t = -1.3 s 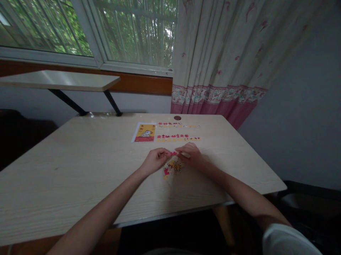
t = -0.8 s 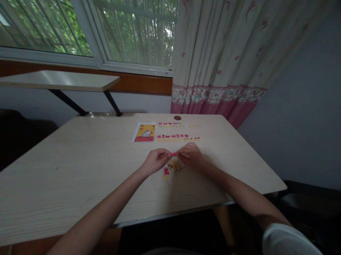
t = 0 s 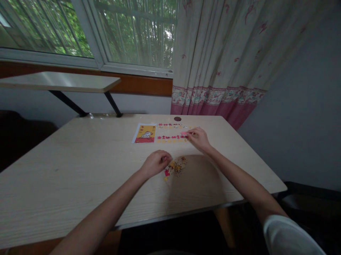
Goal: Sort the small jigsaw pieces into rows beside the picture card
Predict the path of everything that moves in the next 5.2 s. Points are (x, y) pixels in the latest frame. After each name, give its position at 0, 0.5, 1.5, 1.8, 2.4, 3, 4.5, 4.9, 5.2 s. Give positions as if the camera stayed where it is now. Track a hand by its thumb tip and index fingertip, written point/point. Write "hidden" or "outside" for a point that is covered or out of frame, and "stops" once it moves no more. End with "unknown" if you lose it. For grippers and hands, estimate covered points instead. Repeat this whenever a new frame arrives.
red jigsaw piece: (184, 134) (186, 124) stops
plain yellow jigsaw piece: hidden hidden hidden hidden (174, 157) (176, 155) (196, 136) (206, 139) (204, 139)
right hand: (187, 134)/(187, 134) (189, 124)/(189, 125) (179, 140)/(178, 141) (178, 163)/(177, 159) (176, 157)/(176, 154) (175, 158)/(176, 155) (200, 138)/(200, 137) (209, 139)/(209, 139) (206, 139)/(205, 139)

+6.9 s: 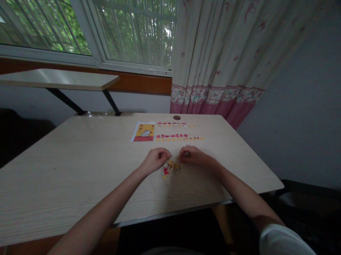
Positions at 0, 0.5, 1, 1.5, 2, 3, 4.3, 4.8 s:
yellow jigsaw piece with dark red markings: hidden (174, 156) (174, 152) (173, 151) (177, 145) (158, 145) stops
left hand: (170, 156)/(170, 158) (172, 160)/(173, 161) (171, 155)/(171, 156) (172, 155)/(171, 157) (167, 158)/(167, 160) (164, 164)/(164, 167) (169, 157)/(170, 159) (172, 161)/(174, 162)
right hand: (182, 159)/(181, 158) (176, 157)/(175, 156) (175, 156)/(176, 148) (174, 155)/(174, 149) (178, 149)/(178, 144) (157, 146)/(159, 144) (175, 158)/(174, 157) (172, 162)/(172, 160)

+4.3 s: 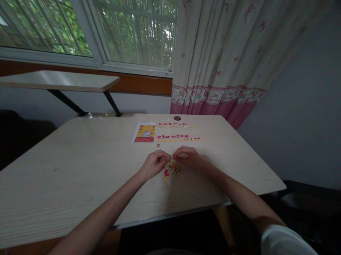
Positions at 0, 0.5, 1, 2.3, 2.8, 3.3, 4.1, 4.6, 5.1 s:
yellow jigsaw piece with a red spot: (172, 157) (173, 158) (170, 153) (170, 148) (165, 145) stops
right hand: (175, 159)/(175, 158) (173, 163)/(173, 161) (174, 155)/(174, 154) (173, 149)/(173, 149) (167, 146)/(166, 145) (167, 148)/(165, 148) (175, 165)/(173, 163) (172, 158)/(171, 154) (172, 160)/(170, 154)

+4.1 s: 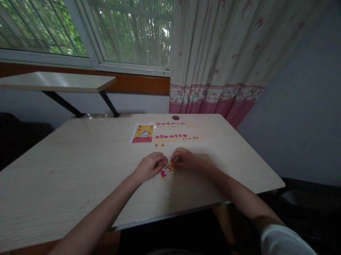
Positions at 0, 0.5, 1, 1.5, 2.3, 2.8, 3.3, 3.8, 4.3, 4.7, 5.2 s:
yellow jigsaw piece: hidden (168, 155) (167, 156) (179, 145) (169, 146) stops
yellow jigsaw piece with a dark mark: hidden hidden hidden hidden hidden hidden (180, 156) (170, 159) (168, 158) (179, 145) (180, 145)
right hand: (173, 165)/(172, 163) (170, 158)/(169, 154) (170, 160)/(168, 154) (179, 147)/(178, 141) (168, 147)/(168, 144) (170, 147)/(170, 146) (182, 161)/(181, 159) (174, 161)/(171, 160) (173, 158)/(172, 157) (182, 146)/(182, 147) (184, 145)/(183, 145)

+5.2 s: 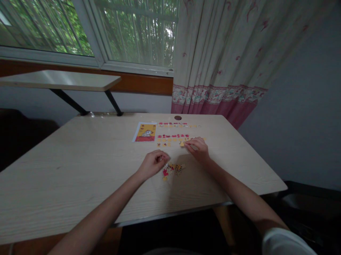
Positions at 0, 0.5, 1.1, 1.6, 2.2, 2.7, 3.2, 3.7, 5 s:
yellow jigsaw piece with a dark mark: (182, 145) (177, 144) (174, 144) stops
yellow jigsaw piece with a brown patch: hidden hidden hidden hidden hidden (178, 156) (172, 158) (171, 155) (181, 146)
right hand: (186, 144)/(186, 145) (180, 144)/(180, 144) (176, 144)/(176, 144) (174, 143)/(175, 144) (184, 169)/(181, 165) (179, 159)/(178, 156) (176, 161)/(174, 160) (172, 160)/(173, 155) (181, 151)/(180, 147)

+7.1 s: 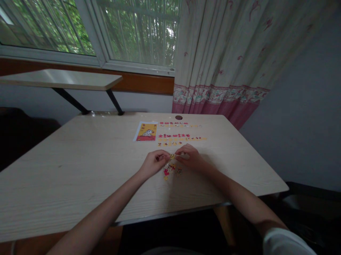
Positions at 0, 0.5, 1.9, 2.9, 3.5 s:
yellow jigsaw piece with dark stripes: (173, 156) (174, 153) (187, 143) stops
right hand: (176, 158)/(176, 156) (179, 154)/(179, 153) (189, 144)/(188, 144) (175, 162)/(175, 158) (177, 155)/(176, 154)

